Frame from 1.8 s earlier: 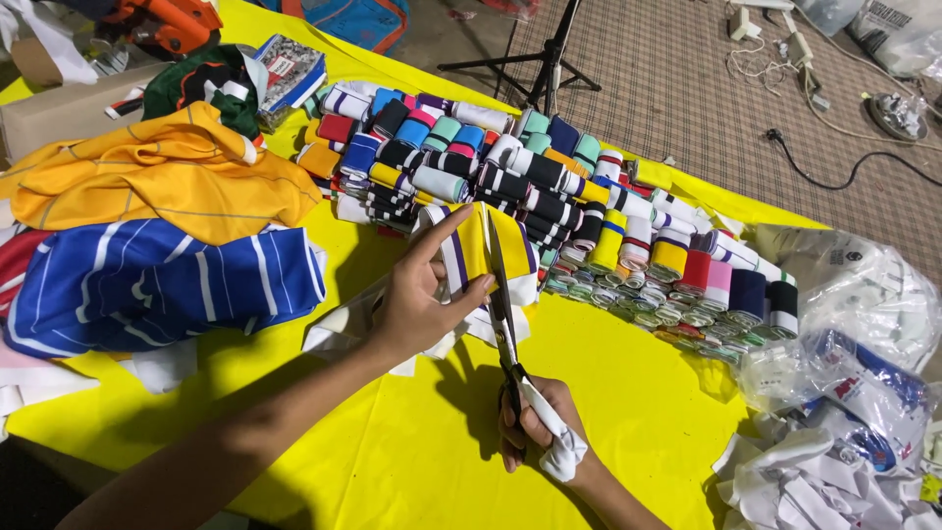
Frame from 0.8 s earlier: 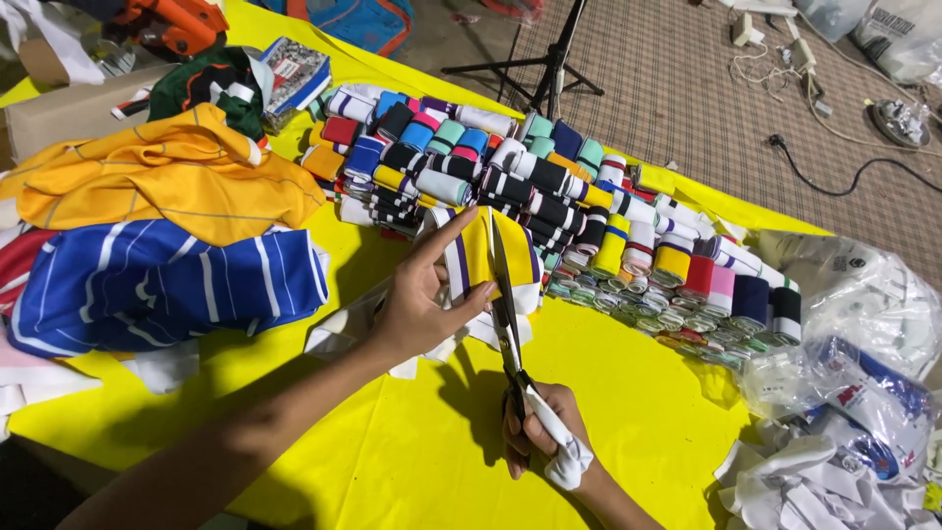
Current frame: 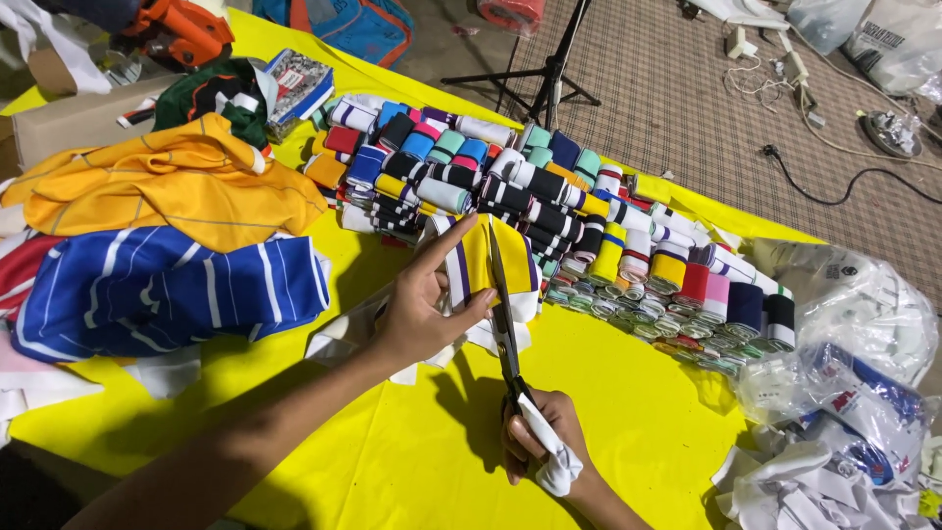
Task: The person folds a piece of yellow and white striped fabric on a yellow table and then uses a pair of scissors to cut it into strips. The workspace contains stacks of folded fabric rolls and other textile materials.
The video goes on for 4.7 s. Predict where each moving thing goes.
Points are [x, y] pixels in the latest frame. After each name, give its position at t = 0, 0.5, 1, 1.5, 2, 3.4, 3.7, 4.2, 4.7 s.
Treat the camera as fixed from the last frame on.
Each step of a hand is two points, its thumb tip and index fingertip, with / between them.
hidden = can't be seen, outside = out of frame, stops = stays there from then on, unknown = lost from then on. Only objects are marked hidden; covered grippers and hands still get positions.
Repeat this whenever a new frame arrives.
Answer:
left hand: [492, 300]/[476, 221] [492, 303]/[471, 218] [494, 307]/[475, 220] [493, 307]/[475, 220] [496, 311]/[474, 222] [495, 314]/[479, 226] [491, 308]/[476, 225] [479, 278]/[469, 218] [483, 289]/[469, 222]
right hand: [494, 416]/[523, 445] [526, 429]/[509, 437] [513, 420]/[514, 440] [506, 406]/[525, 449] [507, 414]/[530, 449] [506, 409]/[539, 451] [504, 413]/[523, 447] [502, 418]/[515, 442] [523, 431]/[512, 442]

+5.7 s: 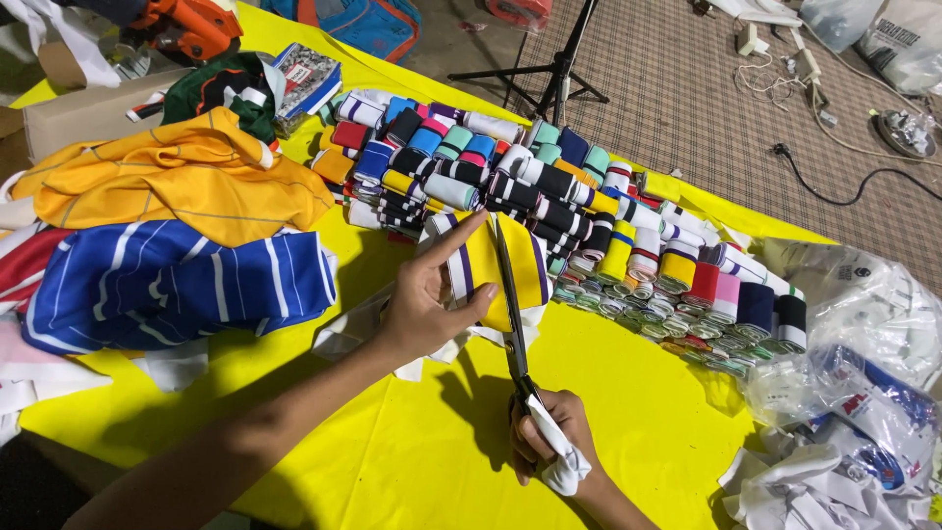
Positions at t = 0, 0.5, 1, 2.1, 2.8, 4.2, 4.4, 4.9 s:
right hand: [508, 411]/[526, 442] [512, 412]/[535, 447] [509, 401]/[521, 437] [510, 412]/[515, 438] [529, 430]/[515, 442] [538, 443]/[522, 449] [538, 445]/[524, 447] [529, 442]/[516, 453]

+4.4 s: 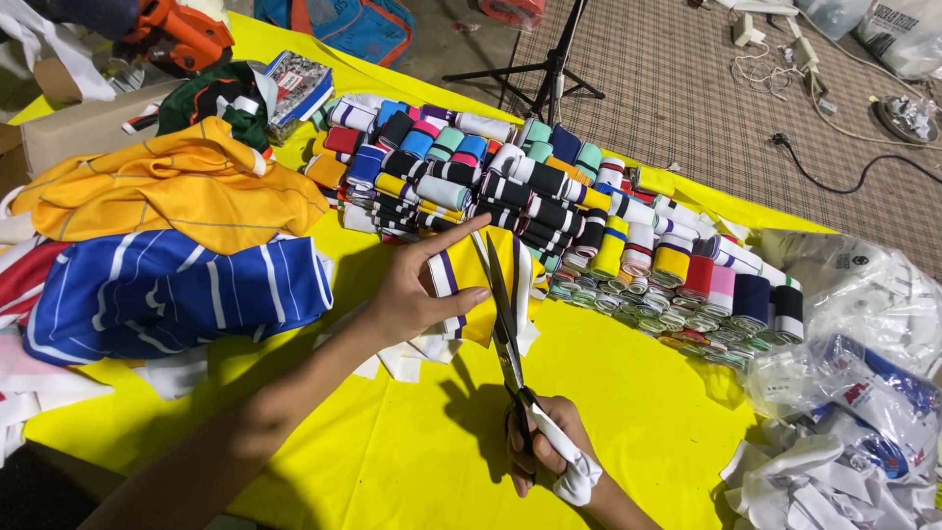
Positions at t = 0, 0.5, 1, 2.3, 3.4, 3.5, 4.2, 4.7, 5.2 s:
right hand: [536, 441]/[524, 444] [527, 439]/[516, 450] [516, 431]/[511, 447] [533, 429]/[517, 440] [519, 424]/[514, 443] [503, 420]/[532, 453] [507, 414]/[535, 452] [527, 435]/[526, 450] [514, 426]/[519, 442]

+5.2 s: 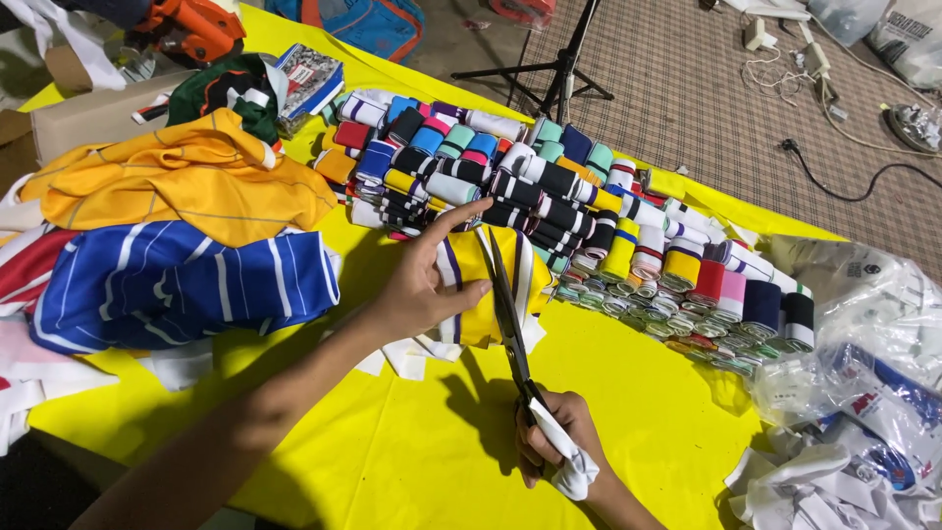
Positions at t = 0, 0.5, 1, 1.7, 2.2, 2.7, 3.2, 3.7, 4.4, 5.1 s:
left hand: [488, 286]/[488, 205] [474, 250]/[477, 208] [487, 280]/[489, 215] [494, 293]/[494, 212] [493, 295]/[493, 213] [491, 295]/[492, 212] [482, 271]/[488, 208] [492, 298]/[496, 212] [491, 296]/[494, 211] [486, 274]/[487, 203]
right hand: [520, 424]/[524, 441] [515, 423]/[535, 449] [536, 436]/[524, 444] [529, 435]/[524, 445] [507, 425]/[533, 454] [506, 421]/[522, 442] [510, 414]/[526, 443] [521, 428]/[528, 448] [510, 411]/[525, 441] [516, 417]/[529, 444]

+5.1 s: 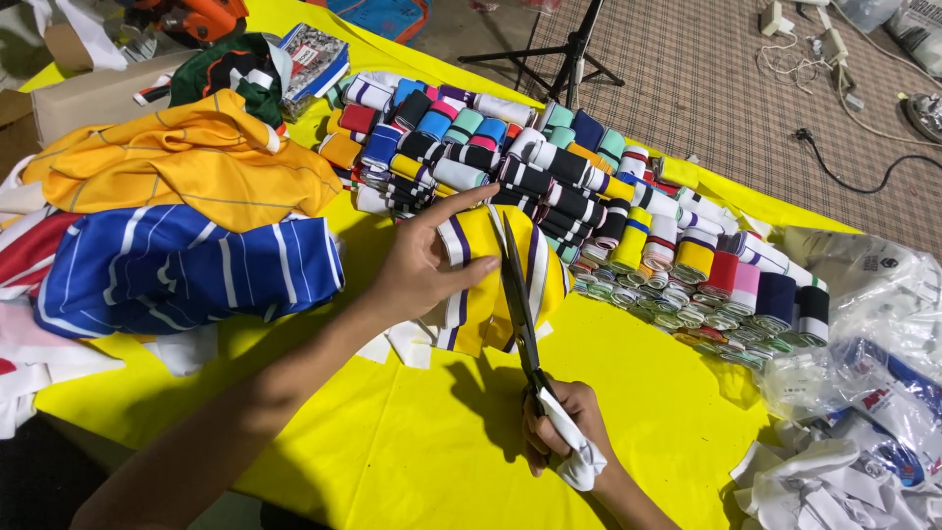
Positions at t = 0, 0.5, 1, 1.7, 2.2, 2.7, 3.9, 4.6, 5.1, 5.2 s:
large black scissors with white cloth-wrapped handle: [528, 347] [526, 350] [525, 350] [528, 351] [528, 353] [527, 354] [522, 339] [553, 350] [580, 317] [578, 316]
yellow fabric with white and purple stripes: [496, 278] [500, 282] [500, 283] [497, 287] [501, 291] [500, 290] [499, 291] [474, 261] [480, 304] [481, 301]
left hand: [495, 263]/[497, 190] [498, 283]/[500, 196] [499, 285]/[501, 198] [496, 262]/[494, 188] [500, 282]/[500, 198] [500, 284]/[500, 197] [500, 277]/[493, 184] [440, 159]/[441, 159] [511, 353]/[505, 350] [508, 323]/[505, 346]
right hand: [522, 408]/[535, 435] [537, 427]/[525, 431] [525, 403]/[530, 435] [523, 408]/[529, 430] [530, 420]/[528, 431] [524, 404]/[530, 432] [540, 414]/[526, 418] [572, 443]/[545, 426] [517, 389]/[535, 388] [519, 373]/[528, 369]

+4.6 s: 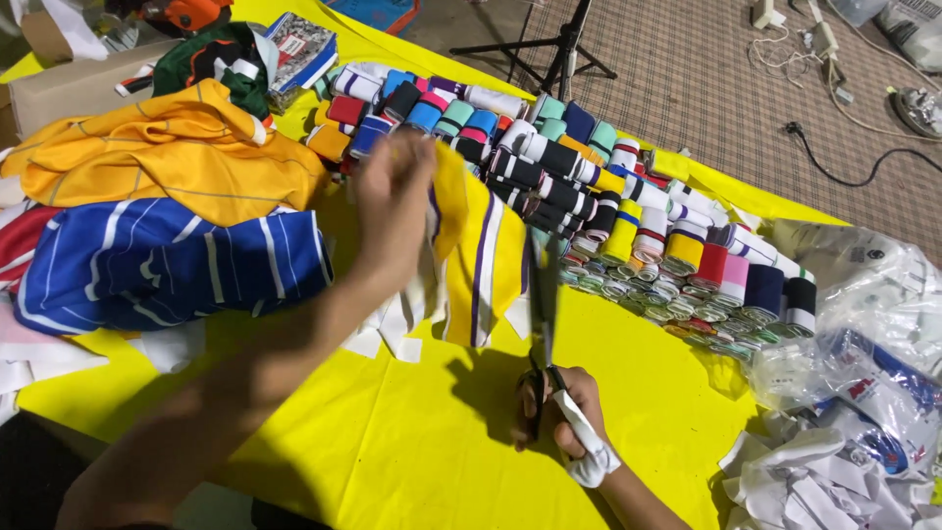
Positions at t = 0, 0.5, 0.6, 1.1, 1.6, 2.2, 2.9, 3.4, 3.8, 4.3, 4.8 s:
large black scissors with white cloth-wrapped handle: [545, 339] [571, 307] [570, 306] [578, 294] [570, 293] [558, 294] [544, 302] [605, 287] stops
yellow fabric with white and purple stripes: [465, 250] [471, 294] [473, 291] [486, 285] [480, 286] [481, 287] [489, 290] stops
left hand: [430, 147]/[431, 148] [503, 342]/[497, 340] [500, 312]/[496, 336] [509, 310]/[493, 298] [502, 312]/[486, 270] [505, 317]/[484, 271] [502, 303]/[508, 273] [515, 335]/[534, 307] [509, 332]/[525, 309] [521, 358]/[537, 333] [519, 344]/[529, 332]
right hand: [563, 430]/[537, 415] [509, 378]/[527, 377] [511, 362]/[520, 358] [524, 349]/[533, 344] [522, 353]/[529, 346] [511, 369]/[530, 365] [515, 377]/[534, 370] [543, 330]/[557, 333] [543, 329]/[557, 332] [545, 346]/[563, 338] [537, 336]/[553, 335]

